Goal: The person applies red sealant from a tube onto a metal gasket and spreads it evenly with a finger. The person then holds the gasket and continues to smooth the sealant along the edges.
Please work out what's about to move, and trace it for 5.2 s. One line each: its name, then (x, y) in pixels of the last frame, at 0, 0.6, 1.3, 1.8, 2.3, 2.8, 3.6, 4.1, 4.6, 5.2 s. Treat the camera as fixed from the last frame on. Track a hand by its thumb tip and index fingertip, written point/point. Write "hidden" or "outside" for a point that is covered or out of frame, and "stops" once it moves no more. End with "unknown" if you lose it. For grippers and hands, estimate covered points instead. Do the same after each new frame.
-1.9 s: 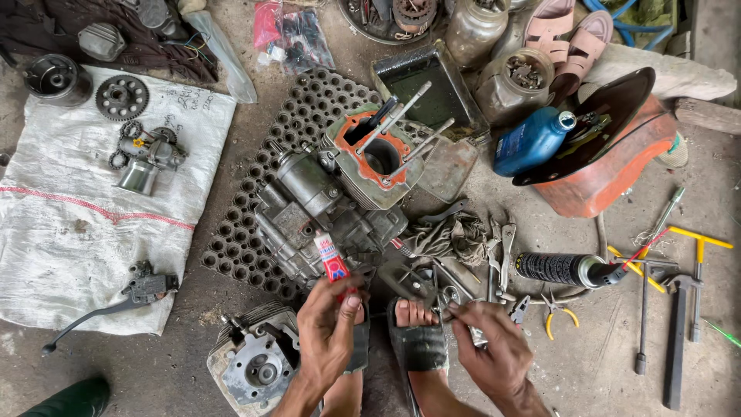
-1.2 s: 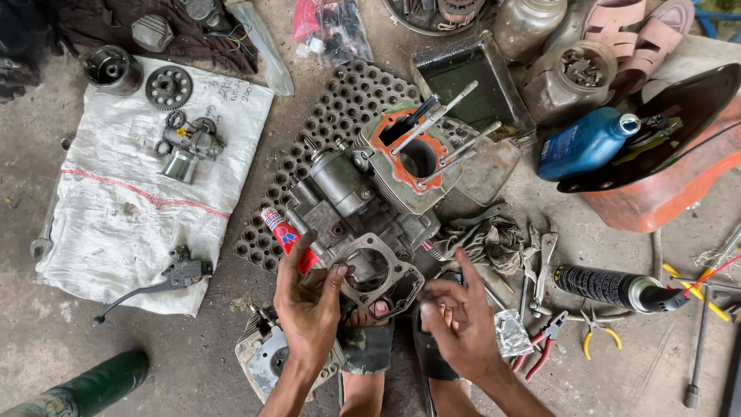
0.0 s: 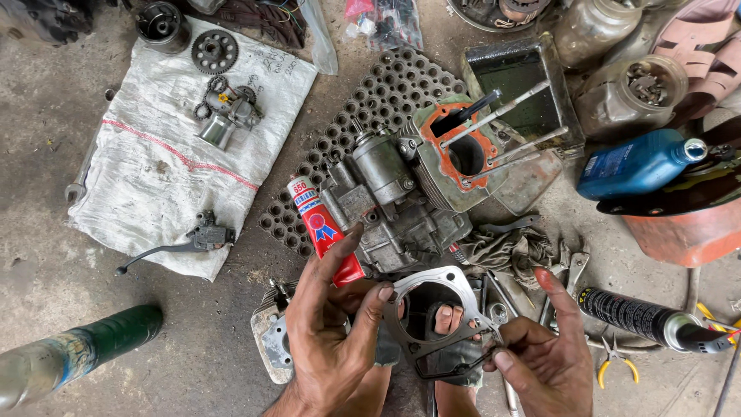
red and white sealant tube: (324, 231) (318, 231) (316, 228) (368, 214) (372, 215) (374, 215) (465, 297) stops
metal cylinder gasket: (441, 324) (451, 314) (438, 332) (409, 305) (410, 318) (400, 325) (419, 361) stops
left hand: (383, 288)/(351, 238) (382, 296)/(340, 227) (379, 293)/(337, 220) (359, 281)/(374, 195) (359, 250)/(383, 194) (354, 252)/(381, 198) (475, 381)/(493, 335) (463, 310)/(473, 307) (459, 309)/(464, 313) (457, 307)/(455, 314)
right hand: (499, 355)/(545, 273) (516, 359)/(619, 370) (487, 376)/(493, 362) (463, 321)/(499, 262) (456, 308)/(439, 263) (484, 305)/(472, 282) (464, 295)/(484, 214) (463, 297)/(509, 230) (454, 317)/(493, 238) (448, 315)/(486, 258)

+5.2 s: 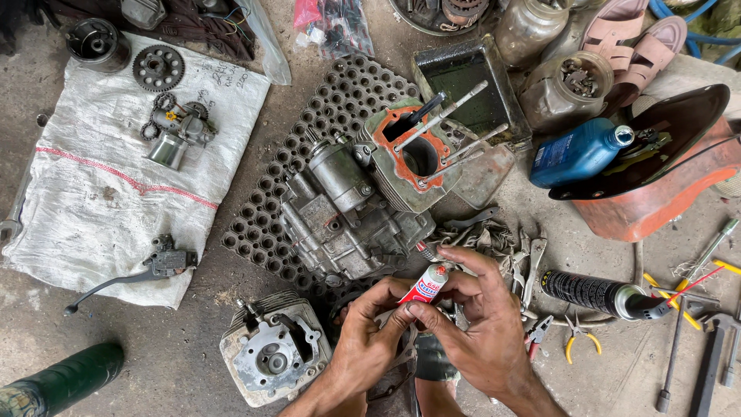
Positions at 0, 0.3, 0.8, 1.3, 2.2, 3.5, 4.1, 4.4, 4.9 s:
red and white sealant tube: (424, 288) (423, 288) (419, 283) (430, 312) (434, 298) (431, 304) (433, 322) (421, 336) (406, 360)
metal cylinder gasket: (391, 363) (391, 362) (389, 367) (369, 326) (355, 332) (369, 354) (359, 302) (362, 291) (365, 288)
left hand: (419, 303)/(418, 310) (418, 303)/(417, 311) (418, 299)/(416, 311) (345, 256)/(363, 248) (365, 267)/(373, 257) (417, 313)/(420, 281) (334, 240)/(352, 229) (306, 247)/(327, 224) (283, 278)/(332, 226)
right hand: (410, 312)/(440, 252) (411, 311)/(438, 256) (418, 299)/(433, 258) (433, 330)/(444, 289) (432, 322)/(461, 260) (430, 322)/(439, 261) (433, 355)/(458, 278) (422, 358)/(427, 294) (415, 384)/(383, 307)

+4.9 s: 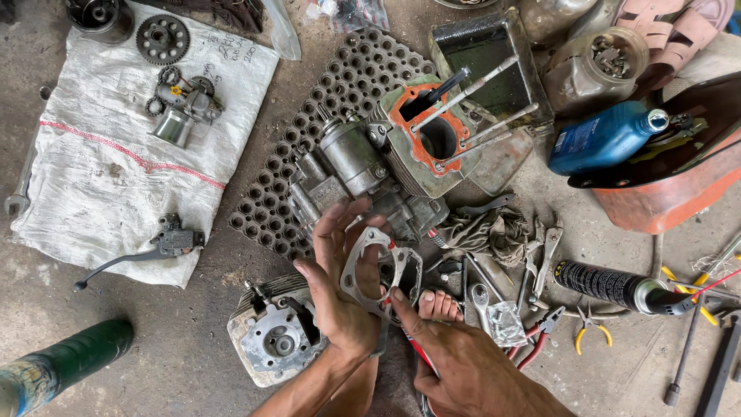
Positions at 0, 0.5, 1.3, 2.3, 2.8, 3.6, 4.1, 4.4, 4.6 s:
red and white sealant tube: (419, 347) (435, 333) (460, 309) (464, 330) (465, 327) (466, 321) (470, 330) (468, 348) (467, 348)
metal cylinder gasket: (382, 275) (381, 277) (373, 288) (396, 314) (387, 280) (387, 338) (402, 327) (409, 317) (414, 309)
left hand: (298, 262)/(348, 208) (295, 265)/(335, 201) (277, 244)/(338, 201) (440, 279)/(445, 270) (324, 217)/(356, 204) (453, 310)/(456, 303) (435, 272)/(452, 271) (389, 263)/(422, 213) (398, 274)/(428, 211)
right hand: (427, 372)/(396, 293) (423, 370)/(382, 300) (454, 334)/(477, 261) (461, 347)/(468, 282) (445, 351)/(422, 305) (460, 338)/(484, 270) (465, 344)/(476, 274) (467, 375)/(428, 293) (467, 376)/(424, 297)

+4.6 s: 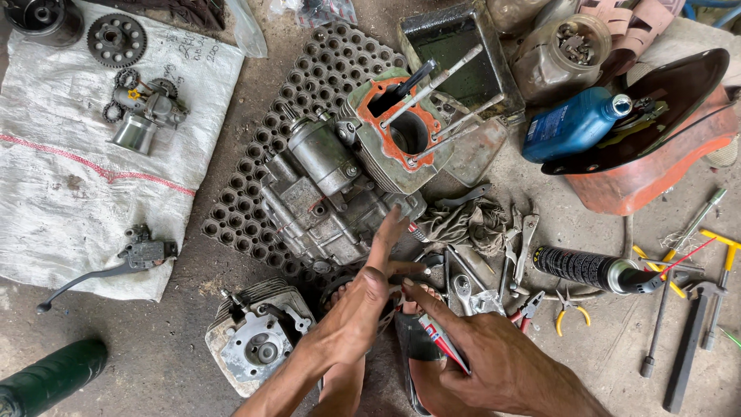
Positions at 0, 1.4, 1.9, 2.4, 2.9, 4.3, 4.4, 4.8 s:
red and white sealant tube: (441, 342) (459, 314) (455, 260) (446, 264) stops
metal cylinder gasket: (384, 308) (389, 328) (362, 303) (370, 305) (370, 301) (368, 280) stops
left hand: (363, 274)/(397, 206) (396, 296)/(429, 231) (287, 225)/(365, 201) (319, 239)/(382, 198) (322, 239)/(376, 197) (276, 239)/(340, 202) (278, 239)/(342, 199) (269, 238)/(334, 199)
right hand: (446, 369)/(401, 293) (450, 330)/(456, 262) (458, 275)/(468, 226) (423, 358)/(381, 312) (418, 350)/(382, 285) (422, 339)/(394, 277) (417, 347)/(384, 283) (446, 337)/(437, 283)

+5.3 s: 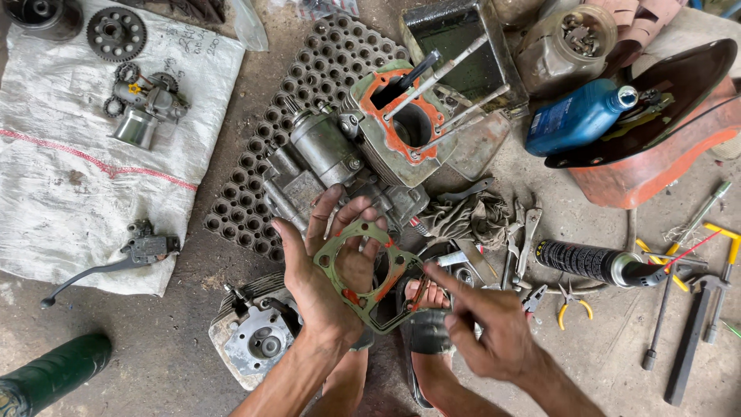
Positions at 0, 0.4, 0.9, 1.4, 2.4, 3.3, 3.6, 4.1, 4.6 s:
metal cylinder gasket: (370, 275) (374, 282) (379, 294) (383, 309) (385, 322) (380, 313) (377, 313) (376, 310) (373, 288)
left hand: (275, 222)/(341, 193) (275, 220)/(343, 191) (300, 207)/(373, 197) (315, 203)/(394, 210) (333, 211)/(404, 223) (331, 205)/(398, 218) (325, 207)/(390, 218) (317, 201)/(383, 211) (284, 211)/(347, 197)
right hand: (447, 324)/(429, 284) (451, 328)/(452, 280) (451, 318)/(427, 293) (465, 328)/(434, 278) (462, 330)/(426, 299) (454, 342)/(415, 322) (457, 350)/(419, 341) (458, 359)/(417, 339) (457, 376)/(422, 326)

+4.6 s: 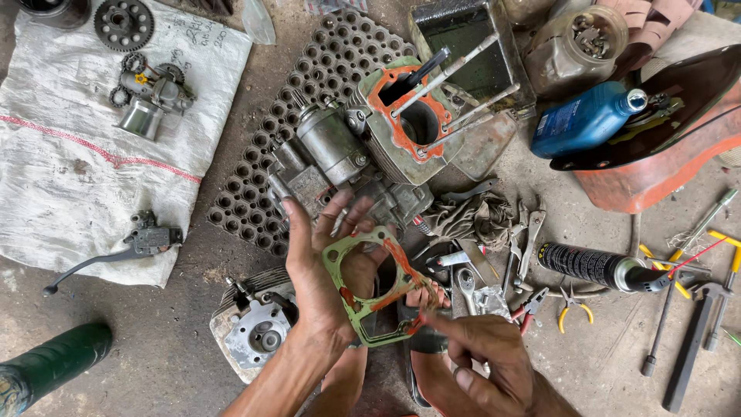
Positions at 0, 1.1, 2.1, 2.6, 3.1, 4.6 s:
metal cylinder gasket: (377, 286) (402, 278) (383, 259) (383, 261) (385, 271) (387, 269)
left hand: (291, 207)/(353, 195) (270, 272)/(335, 201) (270, 249)/(352, 223) (273, 257)/(353, 225) (279, 241)/(365, 222) (284, 256)/(363, 224)
right hand: (459, 377)/(425, 326) (426, 330)/(548, 233) (453, 325)/(452, 269) (450, 319)/(444, 266) (457, 324)/(428, 301) (435, 355)/(412, 279)

